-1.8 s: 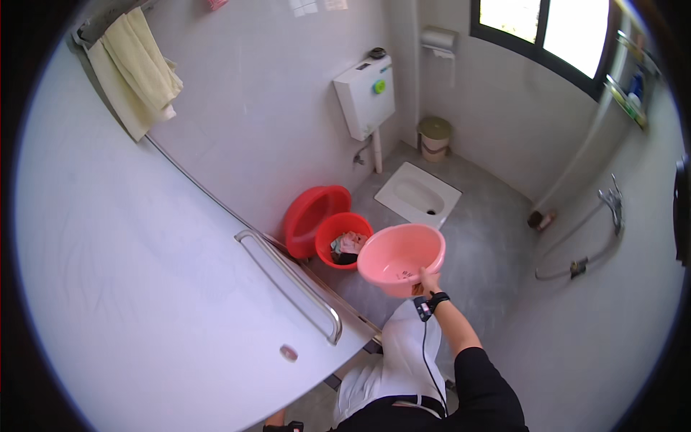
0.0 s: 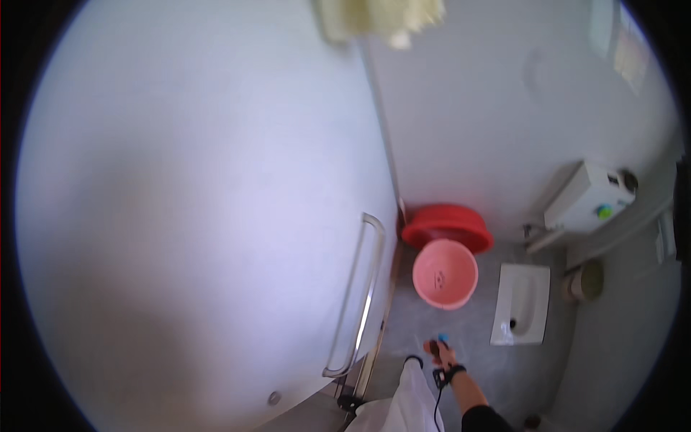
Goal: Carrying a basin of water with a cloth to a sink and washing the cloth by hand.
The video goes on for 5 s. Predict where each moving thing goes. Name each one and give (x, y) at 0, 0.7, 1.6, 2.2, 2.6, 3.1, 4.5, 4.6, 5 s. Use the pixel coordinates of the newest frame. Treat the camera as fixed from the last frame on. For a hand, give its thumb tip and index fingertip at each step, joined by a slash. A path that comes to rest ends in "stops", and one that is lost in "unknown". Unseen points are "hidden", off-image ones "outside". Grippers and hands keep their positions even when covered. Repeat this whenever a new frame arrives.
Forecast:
brown cloth: (434, 347) hidden (410, 357) (334, 346) (291, 334) (250, 320) (240, 316) (234, 314) (160, 307)
left hand: outside (206, 426)/(211, 424) outside (175, 402)/(181, 401) (175, 395)/(178, 395) (178, 416)/(181, 416) (185, 424)/(188, 424) (183, 421)/(186, 422) (168, 411)/(171, 412)
right hand: (438, 340)/(436, 347) (448, 369)/(446, 375) (408, 349)/(414, 352) (338, 348)/(346, 352) (287, 337)/(296, 342) (246, 318)/(252, 318) (233, 310)/(241, 308) (230, 311)/(236, 311) (160, 301)/(165, 303)

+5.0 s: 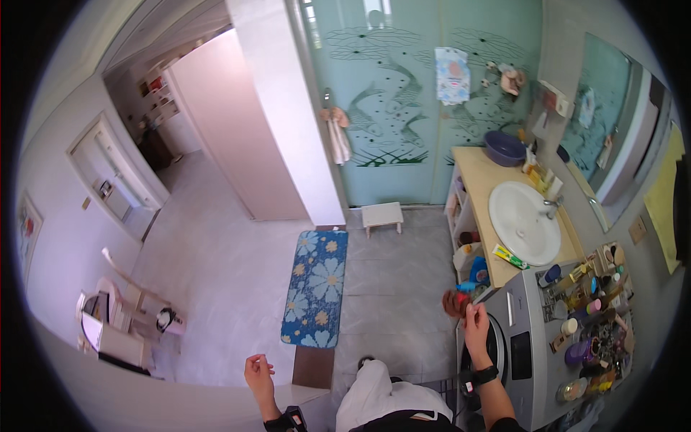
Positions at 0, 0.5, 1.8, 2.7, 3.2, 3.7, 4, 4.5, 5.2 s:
brown cloth: (455, 303) (461, 252) (478, 172) (505, 153) (504, 153) (517, 159) (513, 159) (510, 161) (517, 168)
left hand: (262, 357)/(262, 358) (285, 275)/(281, 272) (477, 171)/(475, 170) (506, 148)/(505, 151) (504, 149)/(503, 150) (517, 154)/(515, 156) (513, 155)/(511, 157) (510, 157)/(508, 158) (516, 164)/(514, 165)
right hand: (470, 306)/(470, 316) (472, 232)/(470, 241) (522, 197)/(519, 197) (547, 221)/(546, 224) (560, 226)/(559, 227) (564, 218)/(561, 218) (556, 234)/(552, 231) (539, 236)/(536, 231) (537, 228)/(534, 224)

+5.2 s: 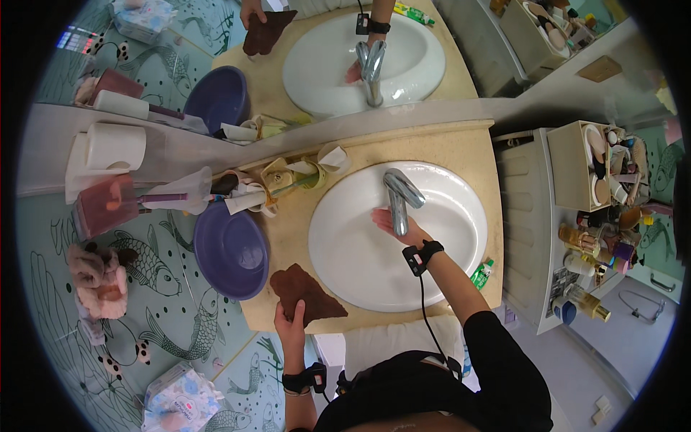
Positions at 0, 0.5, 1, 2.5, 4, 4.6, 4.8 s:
brown cloth: (306, 295) (309, 293) (309, 293) (309, 294) (346, 258) (396, 243) (392, 238)
left hand: (301, 303)/(296, 296) (304, 301)/(297, 294) (303, 300)/(296, 291) (299, 298)/(293, 289) (342, 272)/(338, 263) (386, 238)/(389, 233) (379, 228)/(384, 229)
right hand: (391, 209)/(378, 211) (390, 252)/(383, 263) (400, 225)/(390, 226) (395, 210)/(382, 209) (410, 212)/(397, 212) (407, 226)/(398, 228) (399, 225)/(392, 223)

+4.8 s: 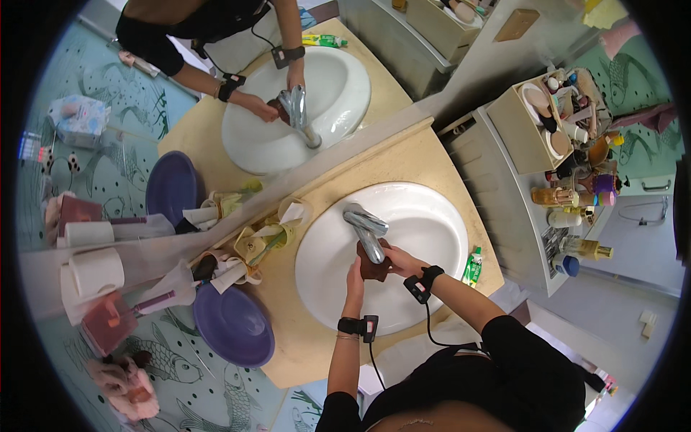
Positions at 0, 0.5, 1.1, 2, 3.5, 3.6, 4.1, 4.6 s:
brown cloth: (375, 264) (395, 258) (372, 267) (380, 263) (382, 294) (381, 295) (401, 311) (398, 311)
left hand: (359, 260)/(365, 258) (369, 249)/(375, 244) (358, 250)/(366, 244) (368, 259)/(365, 251) (384, 302)/(373, 290) (387, 304)/(372, 291) (392, 330)/(389, 308) (389, 315)/(396, 296)
right hand: (377, 249)/(371, 249) (400, 243)/(389, 246) (373, 240)/(361, 250) (401, 240)/(398, 242) (388, 300)/(373, 292) (387, 301)/(372, 293) (396, 306)/(384, 305) (395, 331)/(391, 322)

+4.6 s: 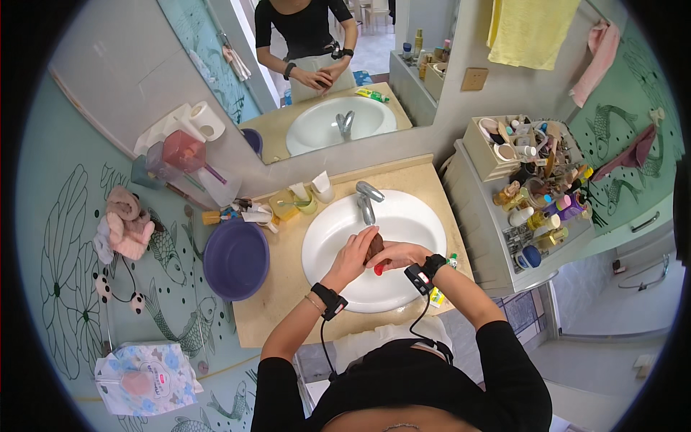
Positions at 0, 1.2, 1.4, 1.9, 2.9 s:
left hand: (368, 259)/(376, 229) (364, 256)/(364, 251) (363, 262)/(364, 250) (365, 258)/(364, 243) (365, 256)/(365, 249)

